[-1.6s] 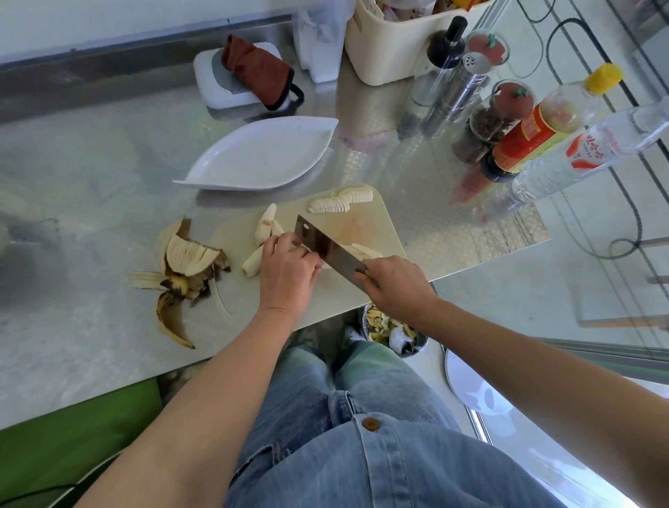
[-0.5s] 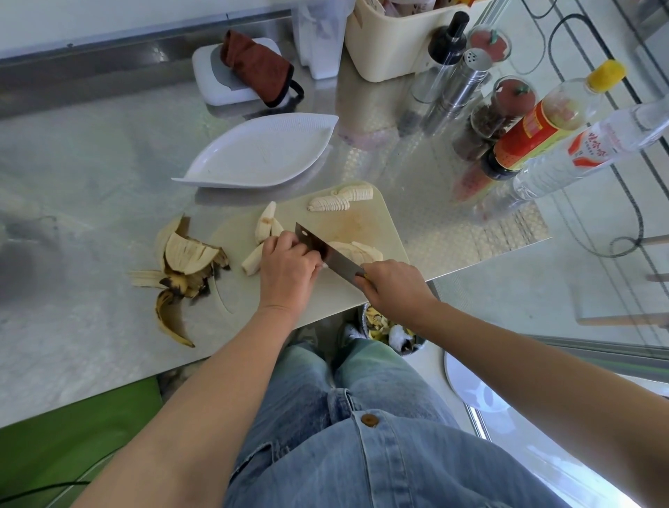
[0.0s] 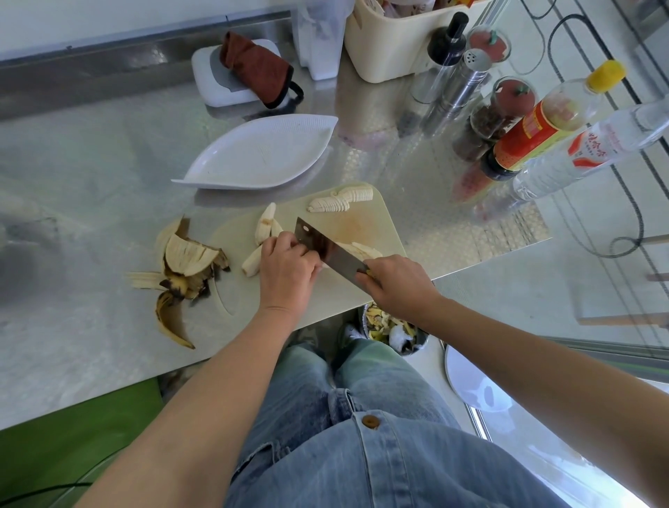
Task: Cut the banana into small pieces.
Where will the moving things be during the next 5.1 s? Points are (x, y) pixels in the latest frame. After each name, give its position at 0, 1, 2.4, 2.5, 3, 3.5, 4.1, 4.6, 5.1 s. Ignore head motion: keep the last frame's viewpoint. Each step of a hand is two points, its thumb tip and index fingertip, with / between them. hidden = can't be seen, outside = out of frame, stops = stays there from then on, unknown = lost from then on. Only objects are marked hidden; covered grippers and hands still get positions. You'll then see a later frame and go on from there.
cleaver with black handle: (334, 256) (335, 257) (333, 256) (334, 257) (334, 255) (333, 257) (371, 245) (369, 264) (357, 231)
thinly sliced peeled banana: (358, 250) (354, 250) (353, 249) (353, 249) (355, 249) (352, 249) (343, 260) (347, 251) (339, 225)
left hand: (316, 266)/(313, 268) (316, 268)/(313, 268) (315, 267)/(310, 264) (315, 267)/(310, 264) (316, 266)/(310, 265) (315, 265)/(309, 265) (303, 262)/(300, 251) (296, 253)/(291, 237) (296, 256)/(291, 232)
right hand: (358, 271)/(374, 282) (356, 270)/(370, 282) (355, 271)/(372, 283) (354, 272)/(370, 282) (357, 271)/(375, 282) (355, 270)/(370, 281) (395, 253)/(405, 253) (392, 262)/(401, 258) (378, 226)/(391, 222)

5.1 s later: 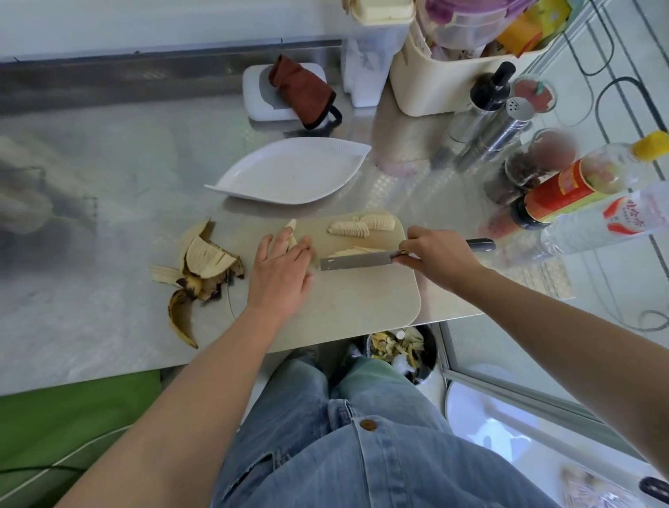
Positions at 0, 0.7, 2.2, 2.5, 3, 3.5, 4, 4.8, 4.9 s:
cleaver with black handle: (372, 259) (371, 260) (368, 237) (361, 253) (372, 266) (383, 276) (387, 288) (381, 252) (380, 250)
thinly sliced peeled banana: (355, 251) (350, 245) (374, 260) (374, 260) (374, 260) (374, 260) (374, 260) (331, 245) (329, 245)
long peeled banana: hidden hidden (295, 270) (293, 270) (315, 281) (337, 293) (307, 273) stops
left hand: (309, 274)/(308, 250) (315, 275)/(305, 235) (309, 276)/(290, 245) (312, 284)/(275, 270) (306, 299)/(302, 279) (328, 305)/(333, 282) (305, 287)/(295, 274) stops
right hand: (394, 258)/(407, 256) (396, 258)/(407, 256) (389, 246)/(402, 250) (380, 262)/(396, 272) (391, 283)/(412, 300) (407, 292)/(420, 307) (414, 301)/(426, 305) (406, 260)/(421, 263) (404, 257)/(422, 264)

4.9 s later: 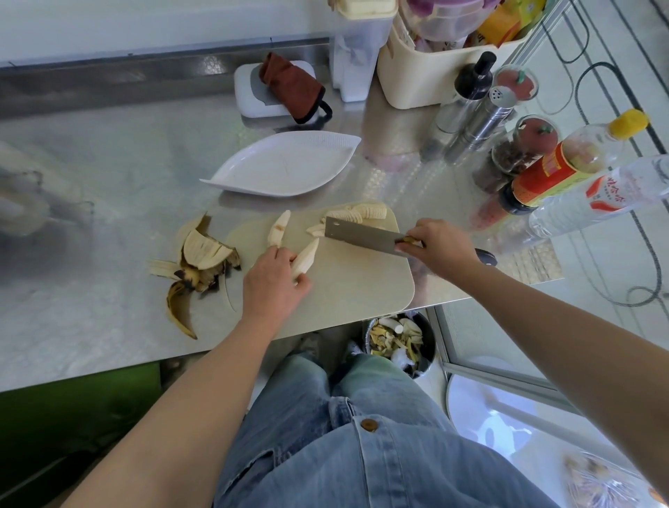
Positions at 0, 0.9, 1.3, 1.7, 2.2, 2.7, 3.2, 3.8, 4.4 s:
cleaver with black handle: (373, 238) (363, 259) (363, 253) (356, 256) stops
thinly sliced peeled banana: (322, 228) (354, 236) stops
long peeled banana: (302, 261) (331, 274) (337, 282) stops
left hand: (302, 274)/(290, 261) (339, 284)/(323, 267) (346, 273)/(326, 271) (340, 268)/(328, 266) (340, 268)/(330, 269) stops
right hand: (396, 243)/(414, 249) (384, 276)/(403, 294) (386, 271)/(407, 289) (377, 271)/(397, 286) stops

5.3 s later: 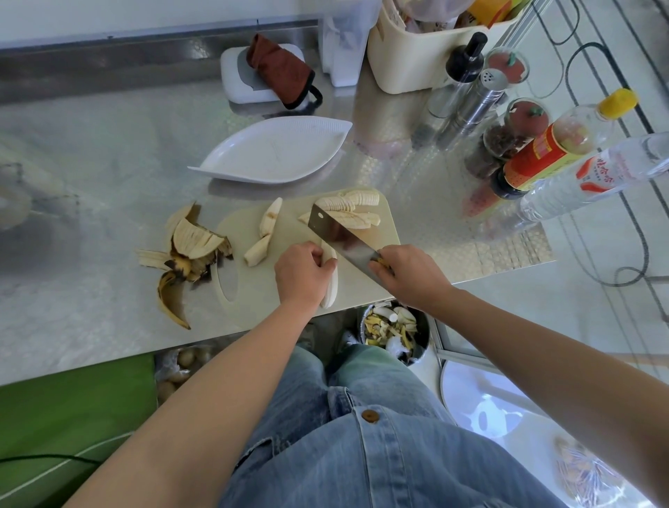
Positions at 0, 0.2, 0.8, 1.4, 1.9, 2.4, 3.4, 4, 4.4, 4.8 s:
right hand: (373, 260)/(389, 274) (371, 263)/(385, 275) (372, 263)/(387, 276) (373, 264)/(389, 280) (373, 267)/(386, 280) (367, 262)/(381, 274) (365, 262)/(378, 275) (367, 262)/(379, 275) (366, 266)/(376, 278) (369, 263)/(384, 279)

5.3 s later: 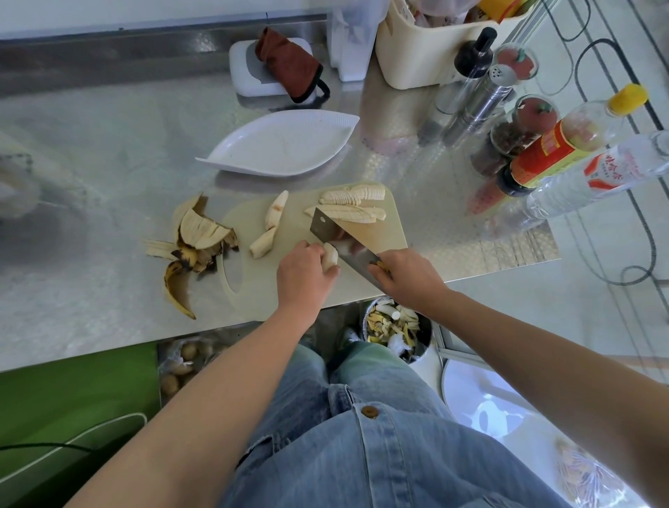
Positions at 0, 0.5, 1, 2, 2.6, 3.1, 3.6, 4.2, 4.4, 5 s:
cleaver with black handle: (348, 246) (343, 236) (336, 233) (338, 234) (336, 241) (334, 236) (333, 234) (334, 235) (331, 234) (331, 242)
left hand: (336, 262)/(323, 257) (326, 260)/(318, 251) stops
right hand: (371, 262)/(382, 275) (364, 257)/(376, 275) (355, 255)/(366, 271) (359, 258)/(371, 276) (356, 264)/(371, 281) (357, 260)/(371, 277) (357, 258)/(368, 274) (358, 259)/(373, 276) (356, 259)/(370, 275) (354, 264)/(370, 281)

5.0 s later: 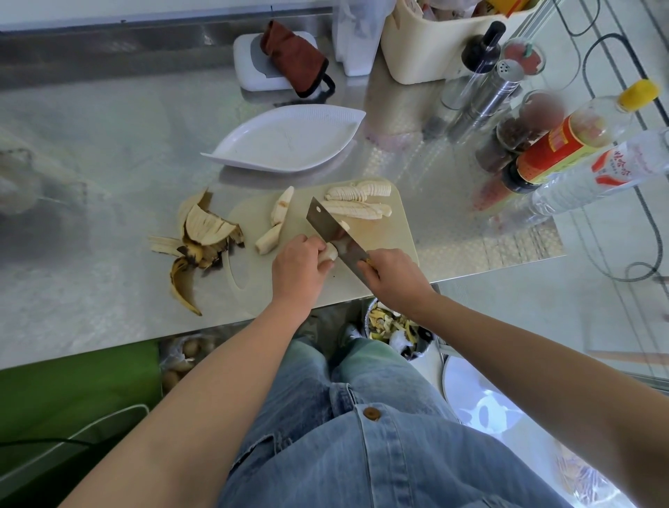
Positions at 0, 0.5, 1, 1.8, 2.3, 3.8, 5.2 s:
left hand: (331, 260)/(323, 249) (330, 260)/(322, 249) (330, 260)/(322, 249) (330, 259)/(322, 250) (331, 260)/(321, 249) (327, 265)/(312, 259) (327, 263)/(313, 256)

